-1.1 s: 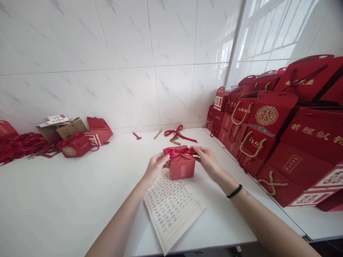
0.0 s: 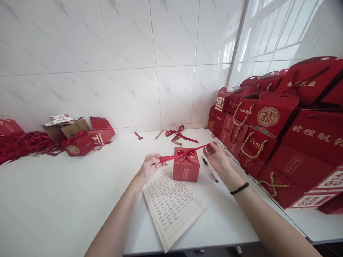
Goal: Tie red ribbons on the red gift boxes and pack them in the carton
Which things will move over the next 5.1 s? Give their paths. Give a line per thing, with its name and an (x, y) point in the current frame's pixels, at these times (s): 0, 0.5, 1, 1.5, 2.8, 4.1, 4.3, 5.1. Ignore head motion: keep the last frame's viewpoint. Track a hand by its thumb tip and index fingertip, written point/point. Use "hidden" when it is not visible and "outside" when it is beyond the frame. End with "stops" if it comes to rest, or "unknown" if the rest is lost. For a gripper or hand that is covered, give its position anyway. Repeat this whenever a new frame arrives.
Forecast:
small red gift box: (186, 165) (186, 165) (186, 165) (177, 164) (179, 177) (186, 194) (186, 192) (184, 194)
red satin ribbon: (185, 153) (181, 150) (178, 149) (177, 153) (177, 161) (183, 171) (184, 172) (186, 171)
handwritten paper notebook: (171, 205) (171, 205) (171, 205) (171, 204) (138, 186) stops
left hand: (160, 161)/(155, 165) (133, 149)/(131, 152) (130, 144)/(140, 147) (173, 194)/(168, 162) (176, 165)/(177, 167) (181, 179)/(180, 180) (184, 181)/(182, 180) (186, 175)/(185, 174)
right hand: (209, 143)/(214, 143) (222, 135)/(230, 138) (209, 139)/(211, 139) (185, 165)/(183, 152) (182, 163)/(183, 170) (191, 178)/(191, 179) (190, 176)/(191, 178) (185, 173)/(192, 177)

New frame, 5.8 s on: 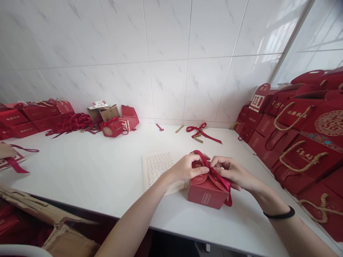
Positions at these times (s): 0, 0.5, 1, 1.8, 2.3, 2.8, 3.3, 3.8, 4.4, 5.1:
left hand: (210, 172)/(211, 169) (209, 170)/(205, 172) (211, 172)/(208, 172) (208, 171)/(207, 171) (207, 172)/(203, 172) (208, 172)/(207, 171) (207, 170)/(201, 168) (205, 163)/(201, 163) (204, 159)/(203, 158) (199, 158)/(202, 153)
right hand: (210, 170)/(212, 173) (209, 171)/(211, 176) (212, 171)/(211, 175) (211, 175)/(211, 175) (215, 175)/(216, 174) (212, 178)/(214, 180) (213, 177)/(216, 177) (213, 178)/(223, 176) (213, 164)/(226, 172) (242, 163)/(243, 168)

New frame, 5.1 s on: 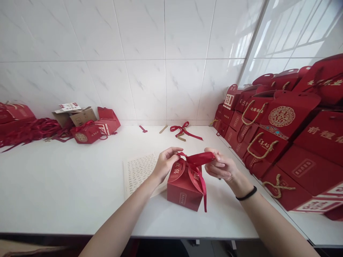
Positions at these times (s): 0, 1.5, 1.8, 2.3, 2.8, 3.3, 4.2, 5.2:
red satin ribbon: (194, 160) (194, 163) (194, 164) (194, 164) (189, 163) (189, 164) (196, 164) (188, 164)
left hand: (180, 156)/(183, 151) (167, 145)/(166, 149) (169, 146)/(167, 153) (167, 146)/(162, 154) (138, 141)/(137, 147) (140, 143)/(139, 148) (170, 149)/(169, 155) (139, 137)/(139, 141)
right hand: (215, 156)/(217, 161) (254, 147)/(251, 152) (264, 149)/(259, 153) (262, 144)/(259, 150) (223, 162)/(223, 166) (220, 162)/(222, 166) (268, 142)/(265, 144) (239, 146)/(234, 151)

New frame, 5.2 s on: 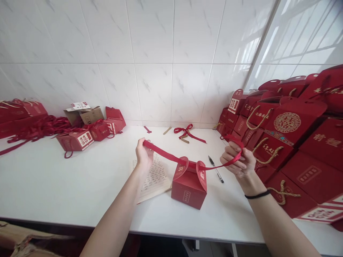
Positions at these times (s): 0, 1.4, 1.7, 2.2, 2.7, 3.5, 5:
red satin ribbon: (191, 166) (197, 124) (200, 116) (204, 111) (202, 122) (206, 118) (210, 121)
left hand: (145, 138)/(144, 142) (195, 108)/(200, 112) (198, 108)/(204, 121) (201, 110)/(200, 126) (191, 104)/(194, 120) (206, 113)/(207, 129) (212, 117)/(222, 127)
right hand: (242, 150)/(238, 156) (206, 116)/(206, 125) (205, 118)/(208, 123) (214, 112)/(211, 120) (222, 106)/(221, 117) (210, 118)/(212, 124) (212, 117)/(216, 121)

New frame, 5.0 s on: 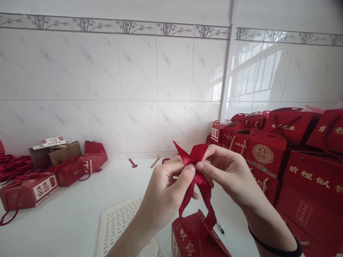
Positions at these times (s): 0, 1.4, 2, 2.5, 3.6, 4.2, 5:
red satin ribbon: (195, 168) (187, 175) (195, 170) (194, 165) (199, 191) (198, 220) (194, 231)
left hand: (196, 164)/(208, 173) (182, 152)/(197, 156) (190, 166)/(202, 165) (189, 165)/(199, 163) (159, 192)/(164, 198) (129, 248)/outside outside

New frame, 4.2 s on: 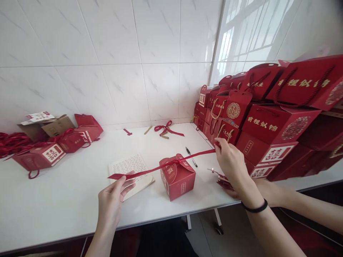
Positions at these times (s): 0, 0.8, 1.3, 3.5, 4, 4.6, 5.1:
bunch of red and gold strips: (225, 182) (225, 182) (228, 205) hidden outside stops
left hand: (129, 176)/(128, 182) (152, 224)/(156, 213) outside/(226, 230) unknown
right hand: (220, 146)/(216, 140) (215, 196)/(221, 172) (252, 213)/(227, 191) unknown

